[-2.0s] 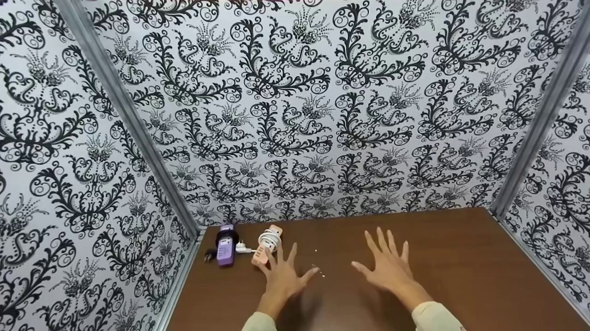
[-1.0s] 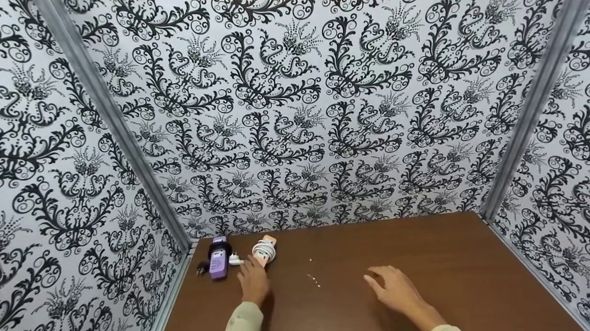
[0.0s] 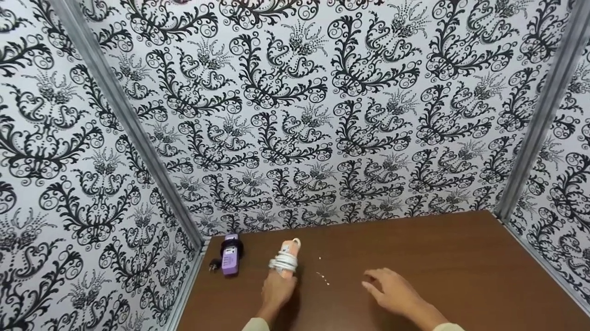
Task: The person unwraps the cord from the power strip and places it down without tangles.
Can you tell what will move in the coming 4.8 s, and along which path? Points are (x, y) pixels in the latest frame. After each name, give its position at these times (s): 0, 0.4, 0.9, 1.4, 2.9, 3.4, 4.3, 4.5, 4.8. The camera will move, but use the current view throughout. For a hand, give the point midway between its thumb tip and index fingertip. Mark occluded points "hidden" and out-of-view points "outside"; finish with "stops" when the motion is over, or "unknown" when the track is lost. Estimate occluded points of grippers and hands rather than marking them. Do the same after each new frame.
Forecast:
peach power strip with white cord: (287, 261) (312, 257) (326, 258) (322, 262) (305, 269) stops
left hand: (289, 279) (317, 278) (335, 281) (330, 282) (311, 285) (313, 285) (317, 284) stops
right hand: (365, 283) (352, 287) (342, 293) (345, 295) (394, 295) (395, 300) (396, 300) (396, 300) (385, 294)

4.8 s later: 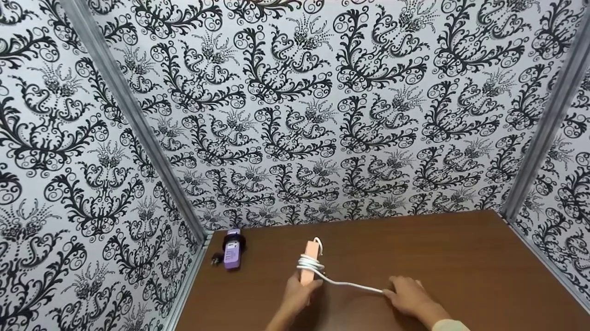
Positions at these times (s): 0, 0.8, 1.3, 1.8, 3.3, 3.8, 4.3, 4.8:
peach power strip with white cord: (310, 264) (314, 264) (321, 268) (310, 268) (294, 268) (295, 268) (296, 268) (302, 264)
left hand: (320, 282) (324, 283) (327, 289) (316, 289) (305, 287) (306, 288) (307, 287) (313, 284)
right hand: (386, 292) (341, 294) (343, 275) (368, 285) (411, 287) (410, 289) (411, 288) (389, 273)

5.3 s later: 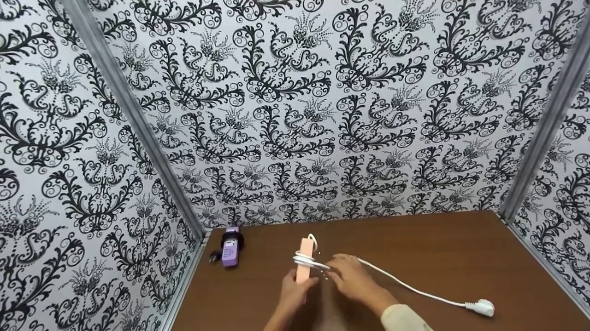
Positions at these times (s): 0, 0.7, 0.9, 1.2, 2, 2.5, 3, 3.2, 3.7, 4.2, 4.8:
peach power strip with white cord: (304, 261) (308, 267) (306, 269) (308, 275) (299, 273) (297, 272) (295, 273) (297, 272) (301, 269) (303, 269) (307, 278)
left hand: (314, 280) (315, 288) (312, 292) (311, 299) (306, 294) (305, 293) (304, 293) (305, 293) (310, 288) (311, 289) (309, 302)
right hand: (329, 273) (330, 254) (335, 252) (345, 259) (362, 281) (357, 288) (358, 292) (357, 291) (324, 276) (316, 278) (333, 247)

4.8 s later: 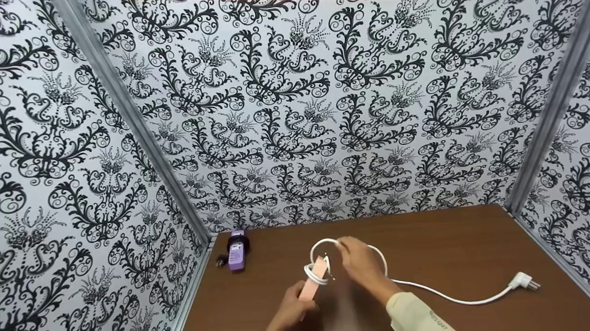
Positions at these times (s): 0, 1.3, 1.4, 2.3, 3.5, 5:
right hand: (339, 247) (391, 278) (391, 279) (359, 260) (351, 256) (384, 280)

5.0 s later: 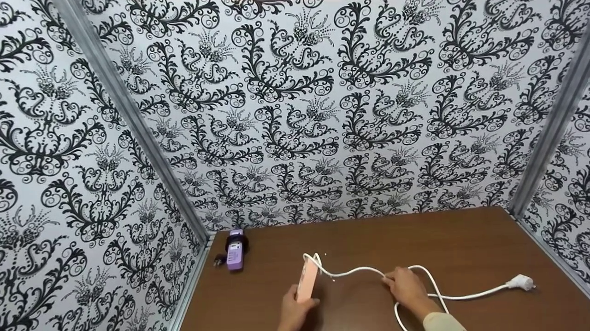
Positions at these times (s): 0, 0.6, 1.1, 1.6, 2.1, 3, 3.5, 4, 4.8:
peach power strip with white cord: (308, 279) (312, 278) (314, 276) (301, 277) (286, 285) (295, 282) (294, 283) (292, 282) (288, 282)
left hand: (314, 299) (320, 298) (323, 296) (309, 296) (286, 304) (294, 296) (293, 295) (288, 290) (336, 288)
right hand: (386, 283) (363, 273) (345, 282) (362, 261) (410, 255) (409, 271) (421, 287) unknown

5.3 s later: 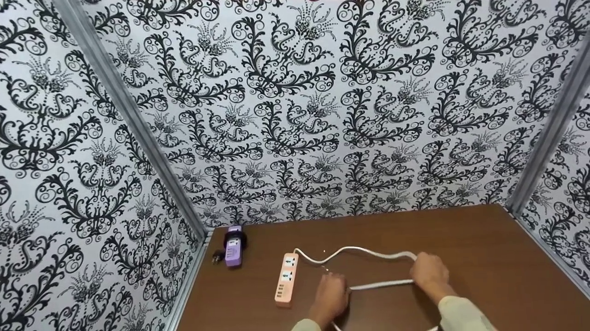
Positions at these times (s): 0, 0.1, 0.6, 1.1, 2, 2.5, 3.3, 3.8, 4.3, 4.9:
peach power strip with white cord: (287, 279) (289, 277) (292, 268) (290, 267) (294, 255) (293, 256) (282, 256) (279, 256) stops
left hand: (348, 292) (338, 288) (308, 289) (324, 277) (290, 284) (321, 260) (291, 268) (288, 271) (284, 293) (279, 266)
right hand: (419, 271) (424, 262) (446, 255) (428, 251) (441, 247) (434, 258) (478, 279) (474, 286) (472, 281) (469, 268)

